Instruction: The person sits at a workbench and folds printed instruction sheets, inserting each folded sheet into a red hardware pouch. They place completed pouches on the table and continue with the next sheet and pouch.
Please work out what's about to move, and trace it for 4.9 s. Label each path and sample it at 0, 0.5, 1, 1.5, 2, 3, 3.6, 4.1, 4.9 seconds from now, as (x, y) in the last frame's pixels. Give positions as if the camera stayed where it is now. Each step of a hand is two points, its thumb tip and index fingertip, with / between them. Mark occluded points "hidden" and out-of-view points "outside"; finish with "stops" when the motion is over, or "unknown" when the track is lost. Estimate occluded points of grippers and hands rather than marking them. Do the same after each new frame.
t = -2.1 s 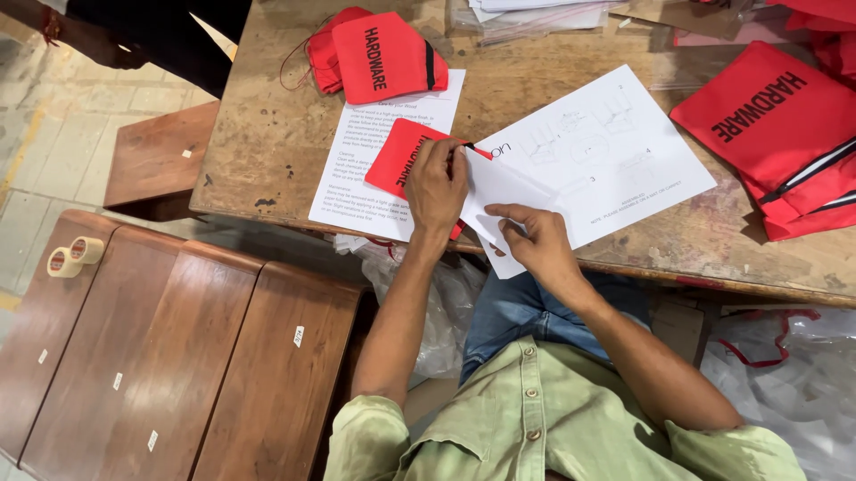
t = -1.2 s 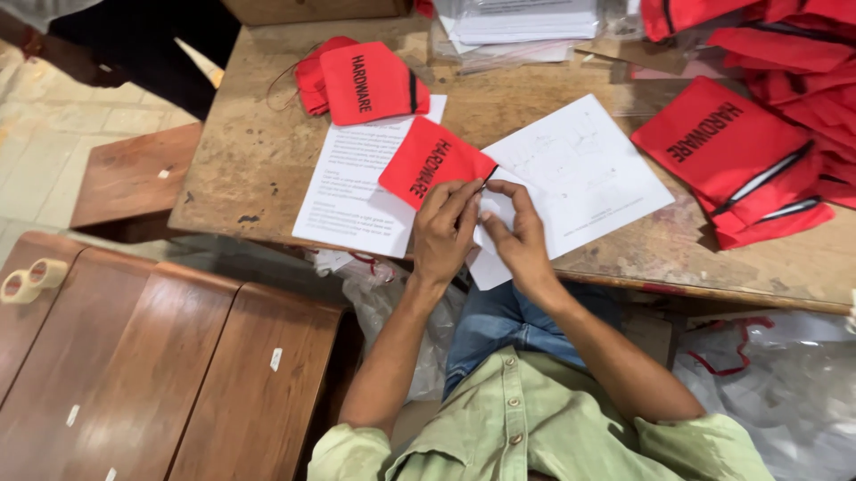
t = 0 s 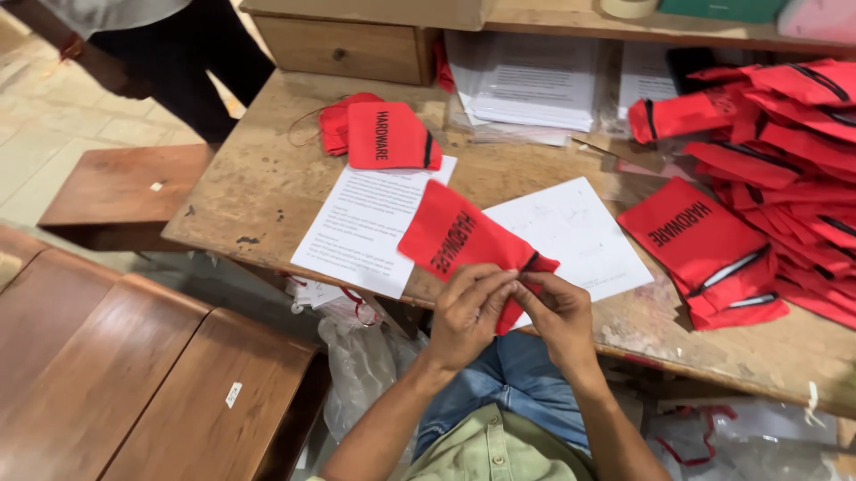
red hardware pouch: (471, 246) (496, 238) (527, 251) (619, 153) stops
assembly diagram sheet: (568, 240) (568, 240) (568, 240) (545, 252) (528, 257) (558, 243) (546, 237) (551, 239) (558, 234)
left hand: (510, 286)/(513, 269) (473, 277)/(418, 236) (482, 292)/(466, 257) (483, 297)/(477, 272) (488, 335)/(495, 317) (473, 331)/(476, 328) (437, 320)/(443, 282) (393, 310)/(398, 291) (381, 291)/(392, 287)
right hand: (516, 291)/(514, 280) (532, 284)/(549, 268) (553, 275)/(581, 237) (676, 171)/(726, 141) (607, 275)/(630, 262) (624, 301)/(612, 282) (591, 295)/(583, 284) (596, 297)/(586, 284) (599, 294)/(590, 279)

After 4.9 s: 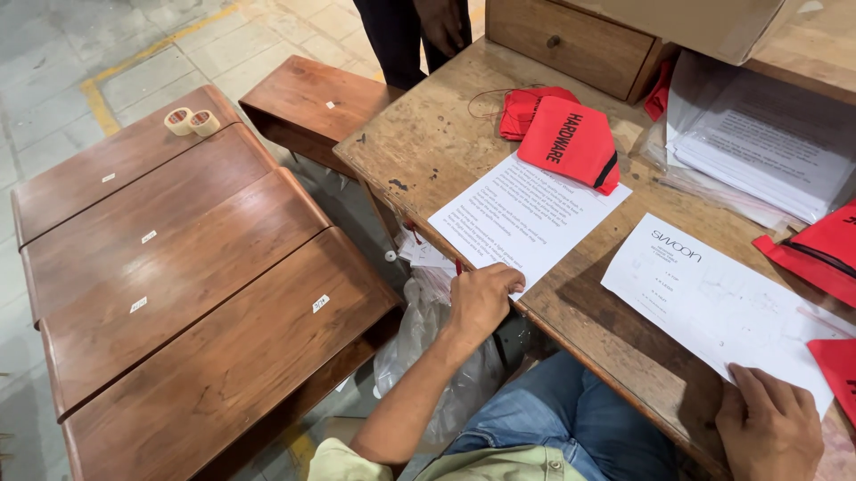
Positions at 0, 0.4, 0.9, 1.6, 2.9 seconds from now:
left hand: (509, 281)/(522, 282) (507, 280)/(522, 280) (513, 279)/(521, 282) (506, 279)/(520, 281) (551, 137)/(541, 115)

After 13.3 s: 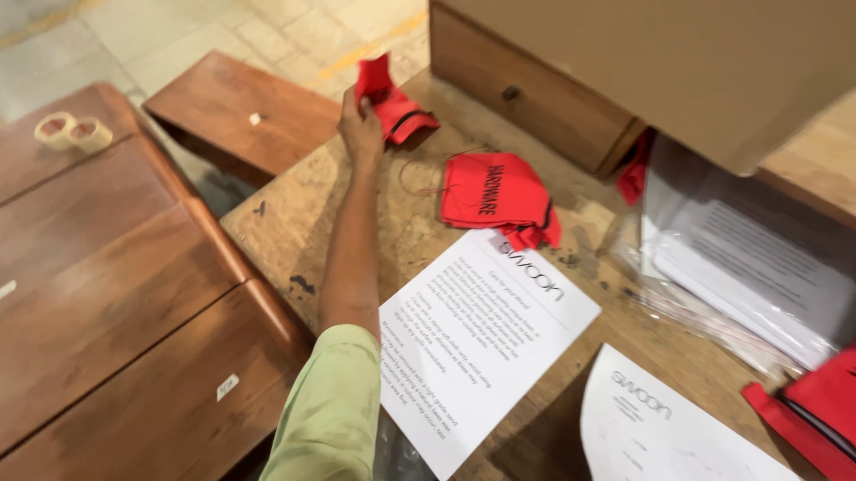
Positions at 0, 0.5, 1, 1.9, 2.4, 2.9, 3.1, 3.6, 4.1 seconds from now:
assembly diagram sheet: hidden hidden (685, 403) (674, 399) (684, 407) (698, 418) (707, 445) (744, 452) (713, 442)
printed care sheet: (479, 345) (479, 345) (479, 345) (479, 345) (479, 345) (490, 279) (506, 286) hidden hidden
small red hardware pouch: (392, 104) (490, 95) (510, 146) (510, 146) (510, 146) (510, 146) (510, 146) hidden hidden
left hand: (365, 100)/(360, 86) (467, 94)/(428, 74) (506, 284)/(519, 238) (445, 411)/(451, 405) (451, 423)/(448, 403) (499, 393)/(485, 341) (496, 390)/(486, 352) unknown

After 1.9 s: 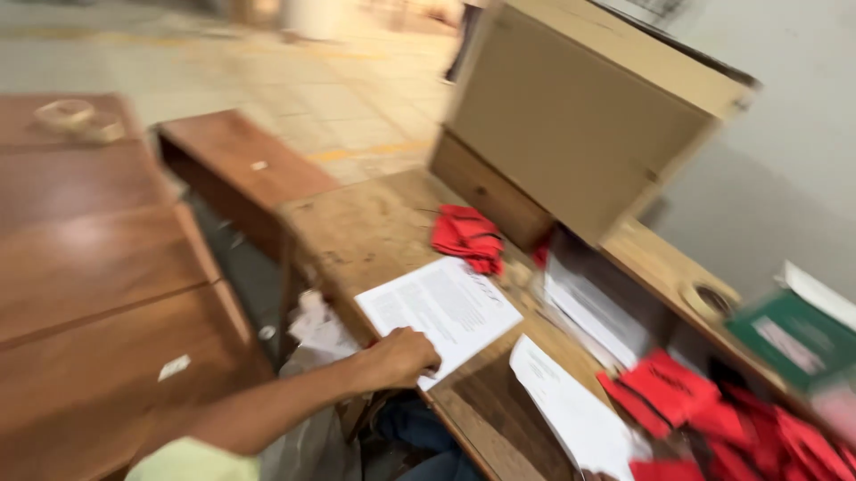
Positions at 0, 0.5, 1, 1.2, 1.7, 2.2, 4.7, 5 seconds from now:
assembly diagram sheet: (572, 414) (580, 409) (588, 402) (594, 415) (611, 383) (596, 387) (673, 431) (535, 342)
printed care sheet: (439, 315) (439, 315) (463, 287) (469, 296) hidden hidden (476, 357) (453, 355)
left hand: (427, 374)/(430, 371) (434, 374)/(432, 363) (468, 358)/(458, 327) (466, 357)/(459, 334) unknown

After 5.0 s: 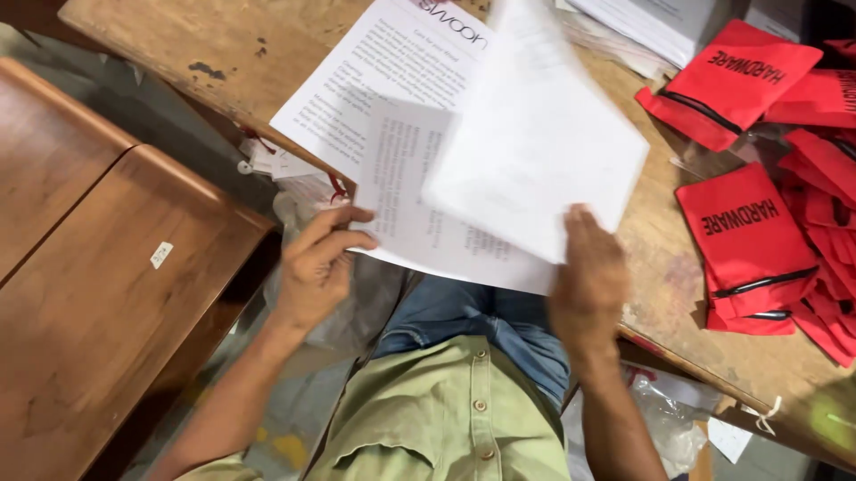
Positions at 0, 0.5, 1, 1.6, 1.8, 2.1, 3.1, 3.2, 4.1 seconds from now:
assembly diagram sheet: (535, 140) (476, 194) (493, 186) (594, 166) (588, 156) (590, 173) (606, 175) (581, 160) (568, 155)
printed care sheet: (421, 200) hidden hidden (529, 67) hidden hidden hidden hidden hidden
stack of printed care sheets: (381, 73) (381, 73) (381, 73) (381, 73) (381, 73) (381, 73) (381, 73) (381, 73) (376, 94)
left hand: (340, 247)/(365, 239) (344, 213)/(353, 189) (384, 239)/(377, 224) (464, 160)/(440, 124) (467, 162)/(441, 118) (459, 173)/(445, 132) (473, 150)/(468, 129) (469, 139)/(466, 114) (366, 206)/(374, 159)
right hand: (579, 254)/(572, 220) (509, 268)/(500, 235) (531, 268)/(616, 225) (693, 215)/(719, 196) (655, 222)/(683, 190) (634, 232)/(658, 208) (645, 243)/(665, 224) (650, 240)/(670, 217) (643, 223)/(646, 212)

